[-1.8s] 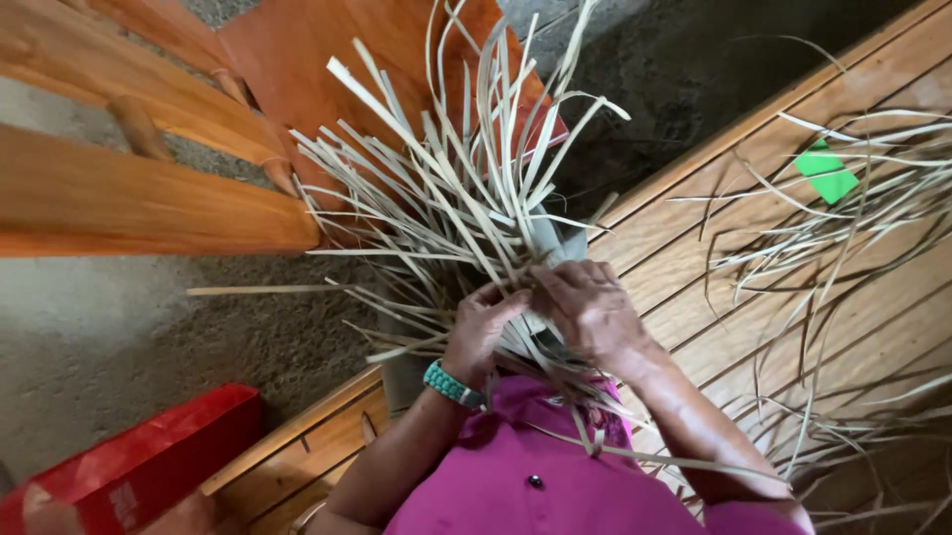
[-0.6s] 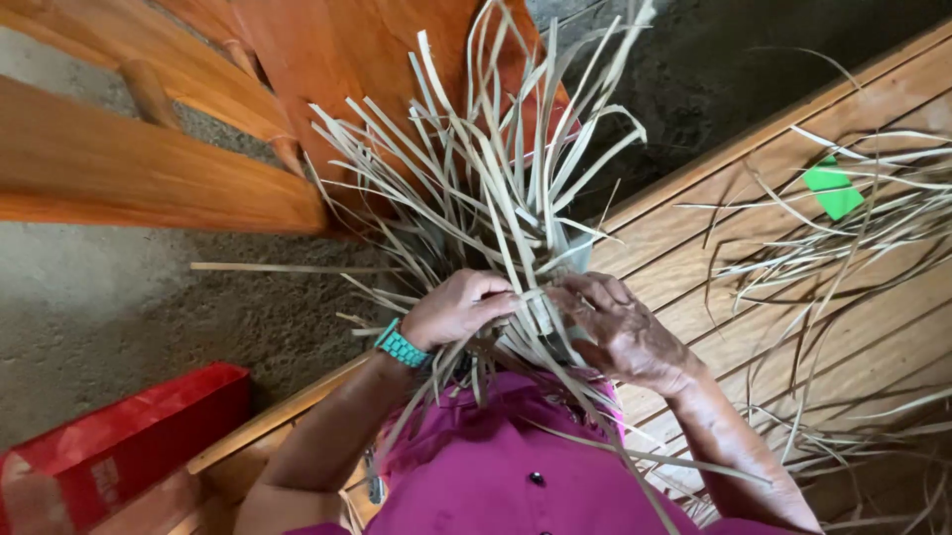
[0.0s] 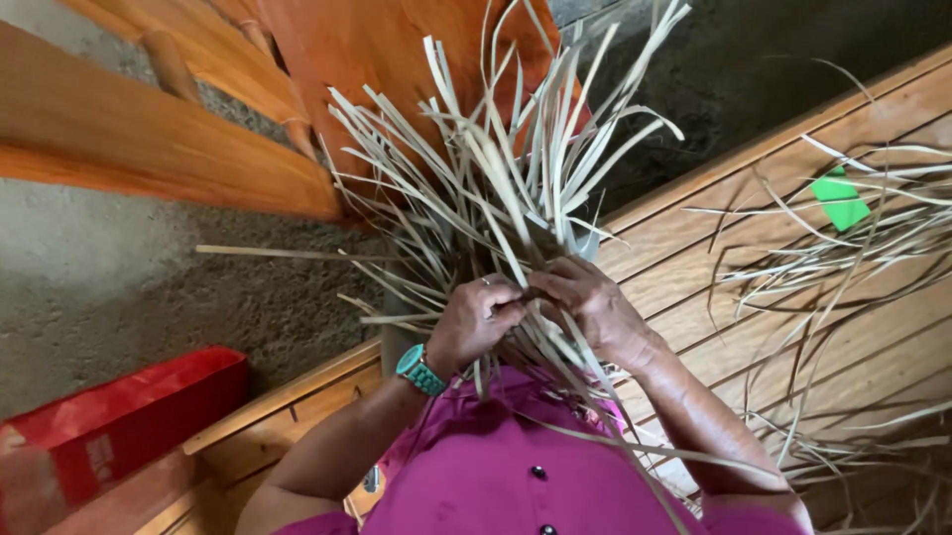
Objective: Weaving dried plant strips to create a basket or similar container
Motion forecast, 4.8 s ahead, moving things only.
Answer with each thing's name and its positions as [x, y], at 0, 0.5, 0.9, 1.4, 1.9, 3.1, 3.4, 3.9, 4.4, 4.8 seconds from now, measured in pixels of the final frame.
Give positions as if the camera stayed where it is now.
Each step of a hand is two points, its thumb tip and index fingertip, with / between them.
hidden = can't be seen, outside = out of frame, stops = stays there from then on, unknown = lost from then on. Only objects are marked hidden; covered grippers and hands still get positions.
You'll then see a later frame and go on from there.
partly woven basket with loose strip ends: [521, 267] [518, 270] [519, 272] [522, 270] [522, 273] [530, 267] [531, 266] [530, 261] [543, 270] [527, 264]
left hand: [524, 306]/[525, 311] [521, 305]/[520, 301] [522, 308]/[528, 309] [531, 309]/[534, 302] [527, 305]/[528, 298] [532, 293]/[524, 305] [528, 295]/[533, 290] [516, 282]/[519, 295] [534, 292]/[535, 302] [548, 294]/[537, 295]
right hand: [535, 307]/[523, 282] [533, 304]/[528, 297] [528, 321]/[519, 309] [535, 306]/[529, 285] [536, 312]/[542, 307] [557, 290]/[549, 284] [541, 283]/[535, 278] [549, 307]/[539, 297] [708, 487]/[710, 487] [544, 303]/[535, 276]

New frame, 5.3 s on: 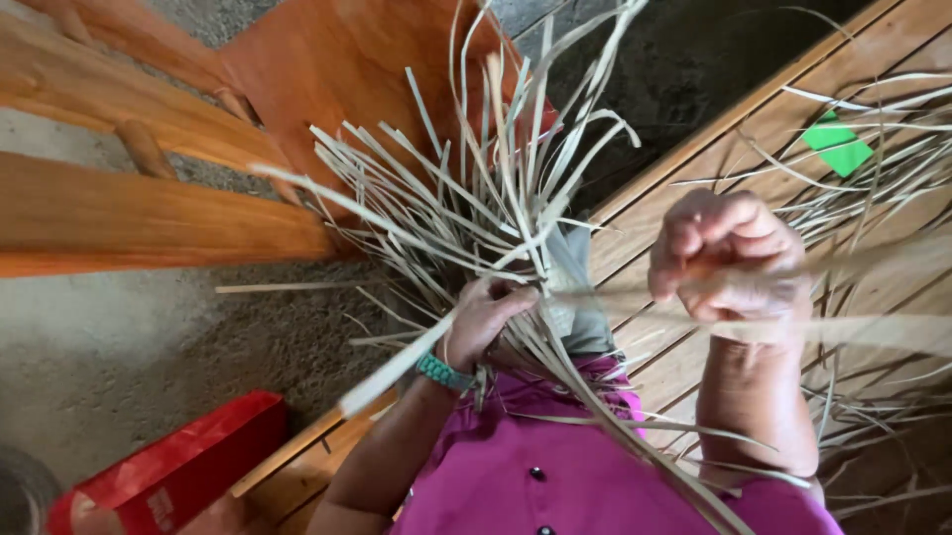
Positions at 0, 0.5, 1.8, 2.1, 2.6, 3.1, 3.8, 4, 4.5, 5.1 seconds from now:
partly woven basket with loose strip ends: [527, 273] [511, 273] [508, 282] [506, 279] [505, 282] [506, 284] [511, 289] [513, 292] [517, 287] [521, 283]
left hand: [539, 292]/[532, 298] [513, 293]/[503, 306] [505, 309]/[507, 305] [504, 308]/[504, 308] [512, 314]/[513, 306] [511, 317]/[522, 314] [513, 312]/[511, 308] [511, 308]/[514, 309] [520, 315]/[515, 305] [523, 303]/[521, 307]
right hand: [669, 275]/[687, 237] [540, 296]/[523, 285] [533, 316]/[525, 285] [522, 310]/[516, 295] [534, 302]/[527, 293] [531, 335]/[511, 327] [527, 301]/[533, 296] [518, 297]/[522, 303] [533, 296]/[527, 297] [538, 283]/[534, 283]

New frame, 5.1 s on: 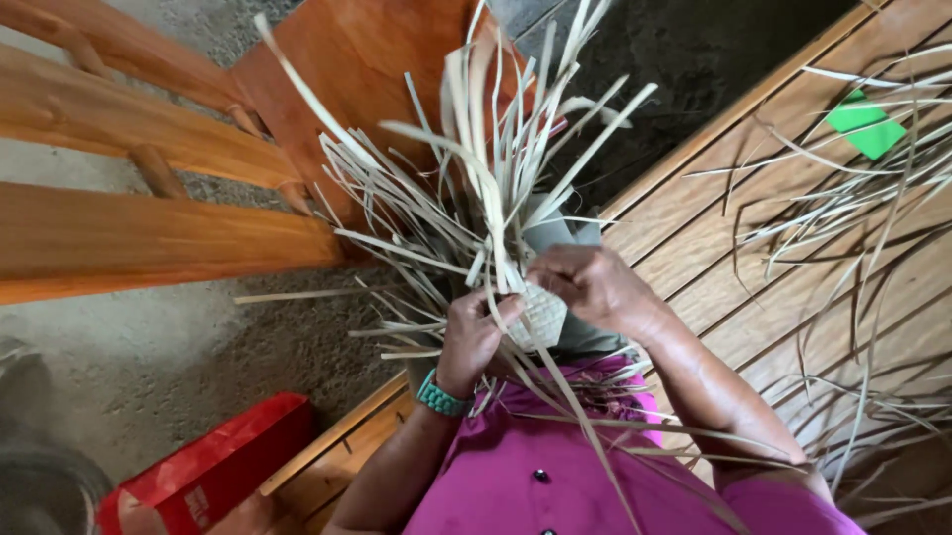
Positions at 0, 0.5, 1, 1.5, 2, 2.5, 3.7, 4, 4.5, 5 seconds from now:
partly woven basket with loose strip ends: [521, 282] [518, 282] [517, 274] [522, 258] [506, 272] [495, 275] [492, 284] [484, 283] [480, 287] [488, 285]
left hand: [523, 302]/[522, 306] [522, 303]/[522, 311] [496, 332]/[478, 293] [524, 296]/[525, 290] [513, 297]/[504, 303] [509, 308]/[501, 302] [497, 324]/[499, 322] [487, 322]/[497, 318] [497, 320]/[497, 307] [502, 318]/[512, 312]
right hand: [537, 282]/[534, 282] [516, 290]/[516, 288] [527, 348]/[490, 330] [572, 388]/[556, 376] [569, 322]/[554, 302] [527, 312]/[522, 301] [510, 318]/[496, 296] [500, 323]/[494, 310] [516, 319]/[498, 298] [516, 346]/[499, 329]

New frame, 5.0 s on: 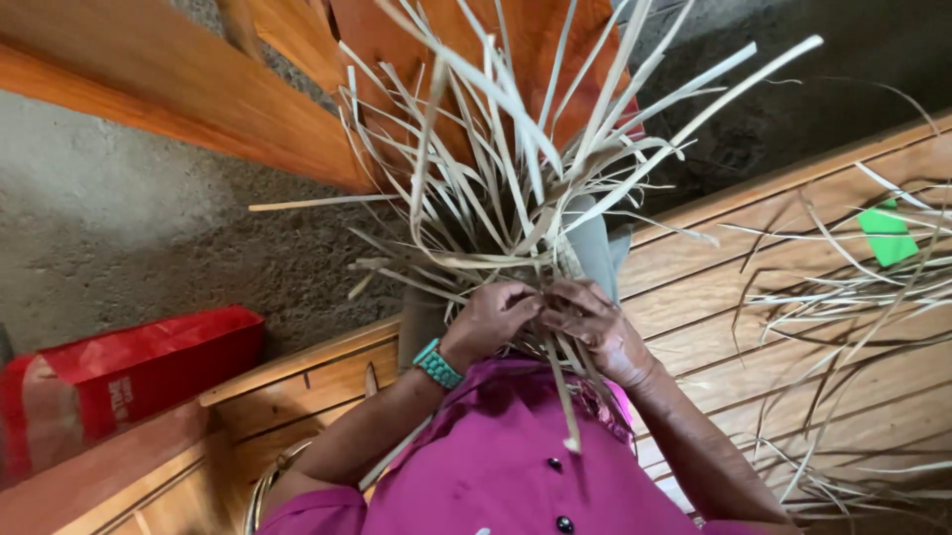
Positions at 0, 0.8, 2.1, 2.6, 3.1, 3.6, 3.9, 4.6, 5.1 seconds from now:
partly woven basket with loose strip ends: [533, 265] [540, 265] [543, 262] [546, 267] [560, 269] [534, 266] [531, 268] [531, 269] [523, 268]
left hand: [536, 301]/[541, 298] [539, 295]/[539, 307] [544, 301]/[540, 300] [529, 294]/[523, 293] [564, 292]/[540, 309] [534, 296]/[512, 309] [519, 312]/[520, 304] [408, 304]/[412, 288] [528, 314]/[518, 305]
right hand: [548, 332]/[535, 310] [550, 301]/[546, 290] [555, 300]/[548, 279] [566, 319]/[558, 292] [621, 328]/[630, 327] [558, 314]/[543, 289] [570, 321]/[547, 287] [539, 298]/[529, 299] [521, 315]/[522, 302]

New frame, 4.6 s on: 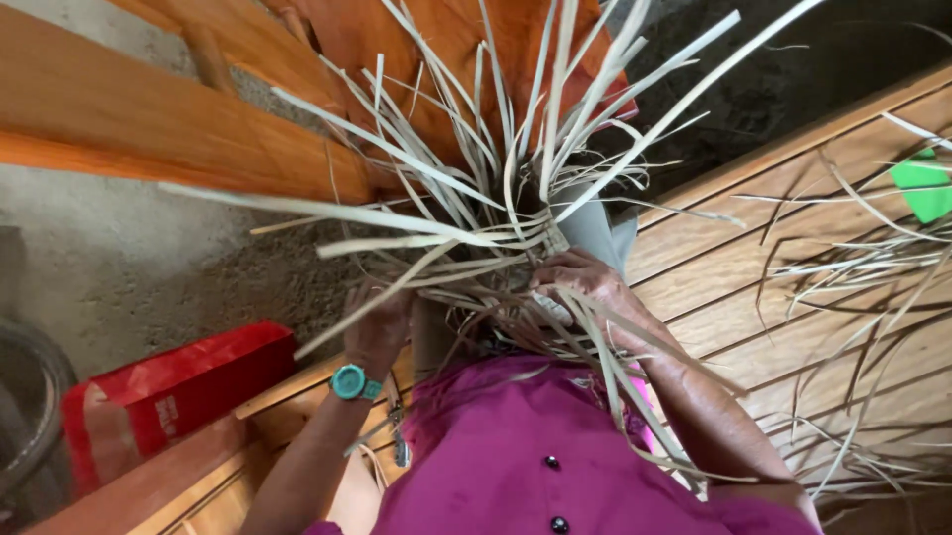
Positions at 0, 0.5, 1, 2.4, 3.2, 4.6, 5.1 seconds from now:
partly woven basket with loose strip ends: [530, 259] [523, 258] [526, 263] [533, 262] [523, 259] [510, 258] [520, 271]
left hand: [417, 305]/[419, 289] [533, 304]/[523, 296] [520, 303]/[534, 305] [533, 293]/[536, 312] [538, 296]/[534, 303] [531, 283]/[522, 305] [531, 281]/[513, 297]
right hand: [540, 288]/[531, 289] [523, 306]/[524, 293] [541, 332]/[521, 317] [554, 318]/[537, 299] [538, 300]/[527, 281] [526, 299]/[515, 266] [645, 292]/[653, 265]

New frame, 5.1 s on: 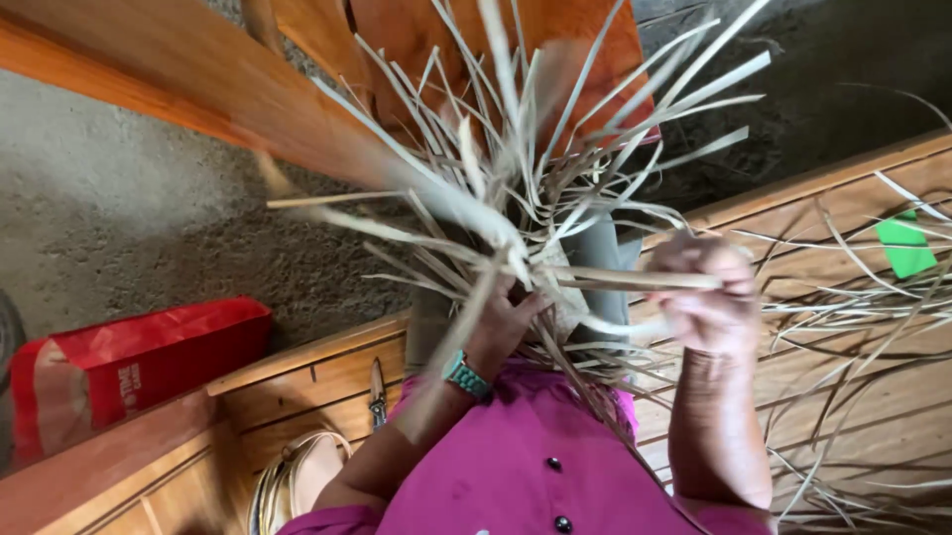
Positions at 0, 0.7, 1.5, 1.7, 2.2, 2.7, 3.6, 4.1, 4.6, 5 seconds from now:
partly woven basket with loose strip ends: [538, 273] [541, 266] [530, 262] [525, 259] [526, 258] [536, 257] [532, 255] [538, 259] [525, 252] [527, 264]
left hand: [546, 285]/[526, 298] [525, 274]/[509, 309] [521, 311]/[530, 296] [520, 310]/[518, 298] [535, 306]/[530, 297] [523, 297]/[531, 296] [521, 315]/[525, 299] [528, 327]/[526, 297] [522, 298]/[516, 305] [506, 283]/[504, 290]
right hand: [662, 309]/[674, 284] [620, 310]/[586, 274] [521, 295]/[529, 289] [536, 290]/[528, 292] [536, 293]/[543, 294] [539, 331]/[530, 318] [539, 302]/[531, 295] [554, 315]/[543, 296] [518, 313]/[523, 314] [614, 388]/[615, 403]

